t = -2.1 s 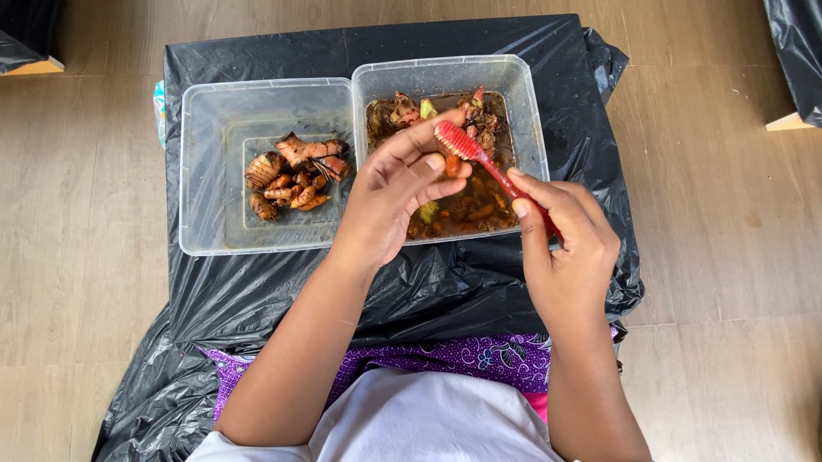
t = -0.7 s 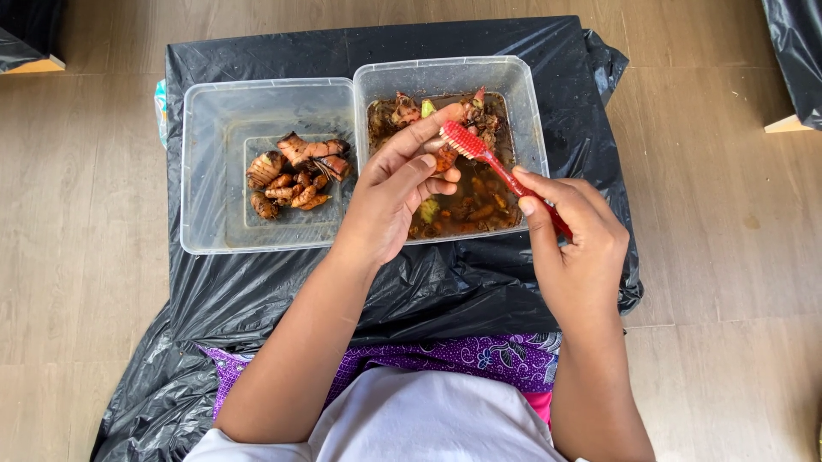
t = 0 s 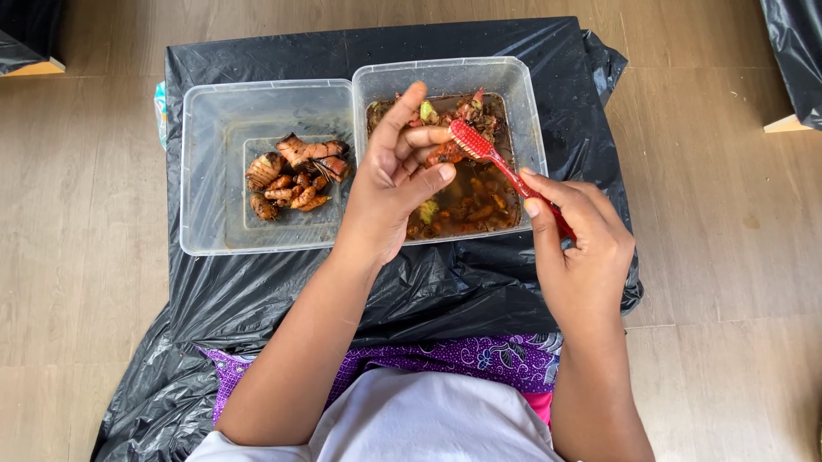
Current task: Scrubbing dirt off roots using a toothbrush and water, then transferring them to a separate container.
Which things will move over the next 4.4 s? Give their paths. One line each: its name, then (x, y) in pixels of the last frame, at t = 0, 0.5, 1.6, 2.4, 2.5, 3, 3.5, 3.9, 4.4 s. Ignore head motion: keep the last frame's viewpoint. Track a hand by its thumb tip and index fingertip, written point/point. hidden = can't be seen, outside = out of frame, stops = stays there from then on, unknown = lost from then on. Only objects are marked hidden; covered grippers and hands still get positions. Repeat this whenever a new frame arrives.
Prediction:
red toothbrush: (511, 176) (493, 180) (494, 183) (499, 180) (500, 181) (513, 164) (492, 144) (497, 136) (501, 131)
dark orange turmeric root: (444, 154) (435, 132) (424, 159) (438, 161) (433, 159) (447, 171) (426, 163) (408, 156) (397, 163)
left hand: (452, 176)/(420, 92) (428, 153)/(428, 118) (441, 174)/(399, 79) (445, 182)/(419, 88) (441, 173)/(412, 86) (458, 187)/(462, 161) (401, 186)/(408, 173) (404, 171)/(416, 141) (396, 177)/(404, 151)
right hand: (530, 202)/(531, 174) (513, 205)/(513, 178) (520, 208)/(516, 179) (521, 205)/(515, 174) (522, 206)/(518, 176) (537, 190)/(530, 163) (513, 165)/(501, 142) (523, 165)/(515, 136) (528, 163)/(521, 134)

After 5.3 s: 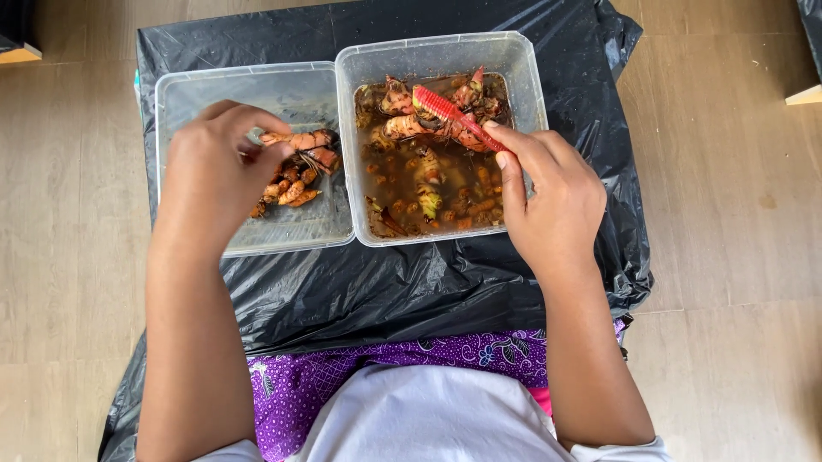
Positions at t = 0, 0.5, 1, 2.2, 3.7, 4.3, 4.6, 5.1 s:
red toothbrush: (477, 131) (470, 135) (474, 133) (479, 120) (472, 178) (478, 167) (484, 152) (482, 149)
dark orange turmeric root: (295, 155) (255, 156) stops
small yellow-orange turmeric root: hidden hidden hidden hidden (420, 116) (436, 119) (438, 138) (443, 139)
left hand: (283, 154)/(281, 132) (376, 186)/(394, 179) (394, 201)/(417, 187) (498, 201)/(489, 189) (401, 127)/(416, 92) (414, 135)/(428, 99) (417, 146)/(428, 114) (422, 147)/(433, 115)
right hand: (509, 155)/(495, 126) (496, 156)/(481, 135) (499, 154)/(485, 132) (504, 153)/(490, 122) (500, 200)/(484, 174) (506, 188)/(493, 161) (515, 176)/(502, 147) (515, 174)/(502, 144)

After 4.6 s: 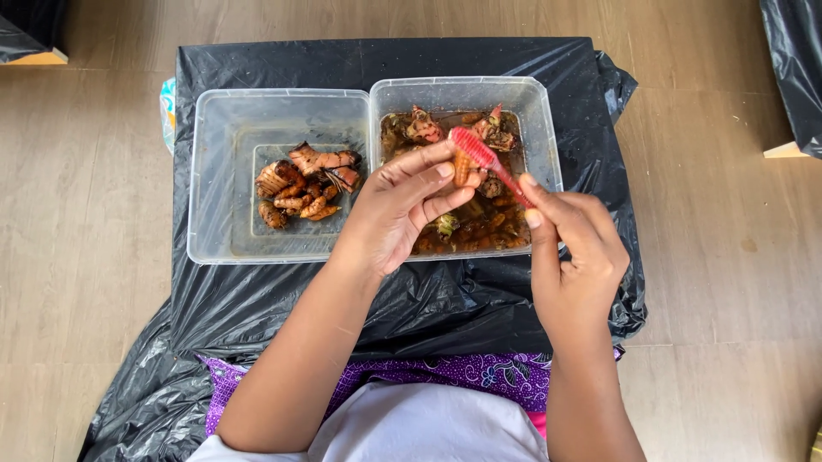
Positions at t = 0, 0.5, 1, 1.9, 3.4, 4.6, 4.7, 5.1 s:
left hand: (444, 172)/(454, 143) (448, 173)/(458, 144) (445, 171)/(457, 143) (453, 172)/(465, 140) (464, 181)/(461, 158) (467, 181)/(470, 155) (460, 175)/(464, 146) (465, 182)/(465, 148)
right hand: (535, 206)/(526, 178) (535, 204)/(526, 176) (536, 202)/(526, 175) (541, 198)/(532, 170) (517, 212)/(508, 185) (535, 206)/(524, 181) (537, 215)/(529, 188) (527, 208)/(519, 183)

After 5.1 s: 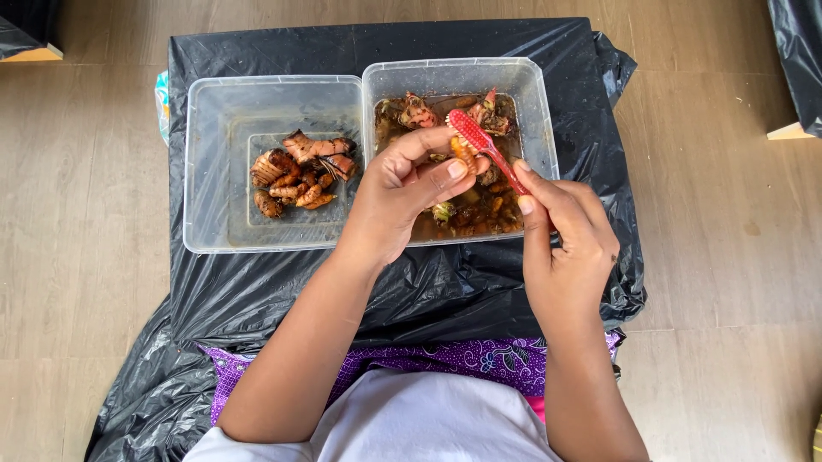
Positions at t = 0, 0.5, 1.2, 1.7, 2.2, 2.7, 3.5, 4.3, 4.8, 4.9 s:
red toothbrush: (505, 167) (502, 176) (509, 186) (500, 160) (505, 165) (501, 166) (502, 168) (498, 180) (514, 165) (517, 166)
small yellow-orange turmeric root: (464, 154) (451, 145) (438, 134) (458, 151) (461, 152) (458, 154) (450, 142) (456, 154) stops
left hand: (464, 169)/(464, 134) (450, 158)/(449, 115) (441, 144)/(440, 102) (459, 170)/(455, 125) (451, 165)/(452, 127) (454, 170)/(450, 130) (447, 160)/(453, 127) (456, 165)/(465, 129) stops
right hand: (528, 194)/(519, 168) (525, 199)/(517, 171) (531, 210)/(522, 184) (526, 187)/(517, 160) (528, 195)/(525, 166) (524, 197)/(520, 168) (527, 197)/(525, 167) (519, 205)/(517, 177) (536, 196)/(534, 168) (535, 195)/(539, 167)

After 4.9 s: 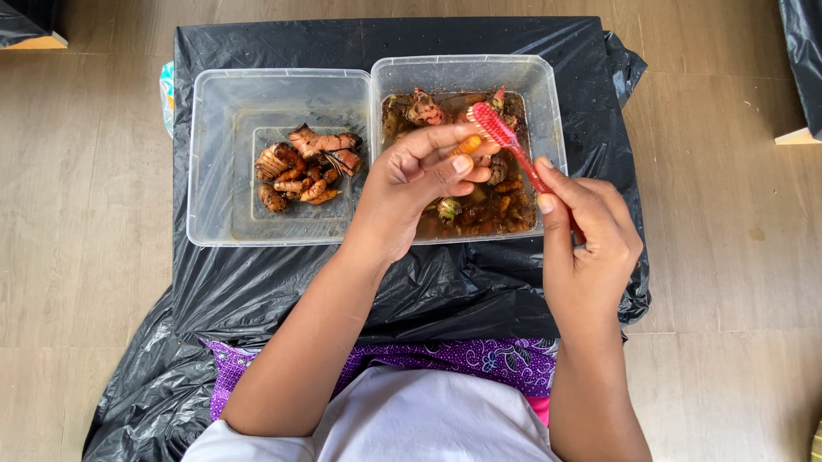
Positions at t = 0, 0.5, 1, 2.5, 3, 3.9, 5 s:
red toothbrush: (525, 164) (509, 170) (518, 175) (508, 169) (506, 168) (505, 167) (509, 179)
small yellow-orange turmeric root: (467, 146) (463, 148) (453, 127) (459, 144) (461, 145) (464, 150) (448, 135)
left hand: (463, 165)/(473, 130) (462, 164)/(472, 137) (443, 139)/(453, 112) (464, 159)/(467, 120) (463, 157)/(462, 122) (464, 157)/(456, 126) (447, 144)/(432, 90)
right hand: (543, 194)/(547, 166) (531, 198)/(532, 169) (535, 202)/(537, 172) (529, 195)/(522, 166) (526, 196)/(522, 168) (525, 195)/(520, 167) (527, 204)/(522, 176)

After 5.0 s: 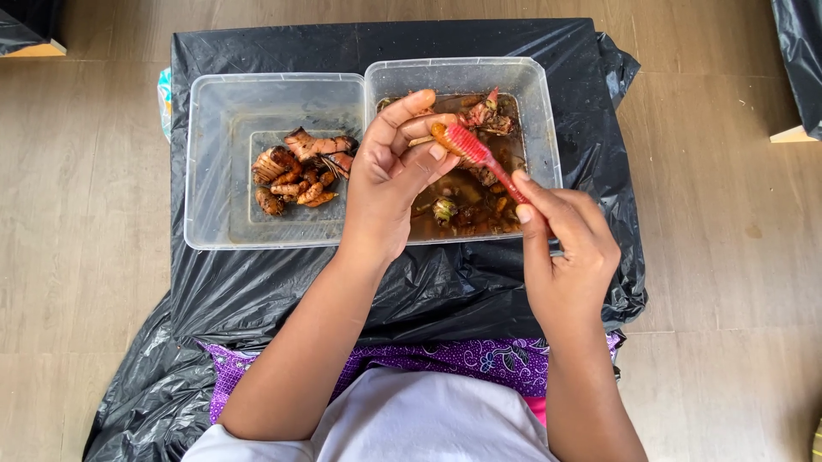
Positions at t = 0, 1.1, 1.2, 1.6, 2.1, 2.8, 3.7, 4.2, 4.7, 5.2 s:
red toothbrush: (505, 180) (505, 177) (506, 169) (514, 169) (501, 171) (514, 190) (505, 209) (529, 179) (501, 183) (509, 183)
small yellow-orange turmeric root: (444, 137) (450, 153) (456, 155) (459, 158) (452, 146) (447, 175) (452, 149) (455, 133) (458, 152) (452, 144)
left hand: (443, 147)/(428, 94) (448, 167)/(443, 92) (447, 172)/(449, 104) (452, 170)/(451, 102) (444, 157)/(441, 101) (436, 178)/(450, 170) (418, 188)/(439, 178) (449, 139)/(456, 105) (446, 147)/(452, 115) (447, 153)/(433, 92)
right hand: (524, 204)/(518, 177) (526, 204)/(523, 174) (528, 198)/(525, 169) (535, 198)/(534, 168) (520, 200)/(520, 169) (543, 213)/(533, 189) (539, 210)/(525, 209) (559, 206)/(544, 175) (519, 206)/(516, 178) (524, 210)/(522, 180)

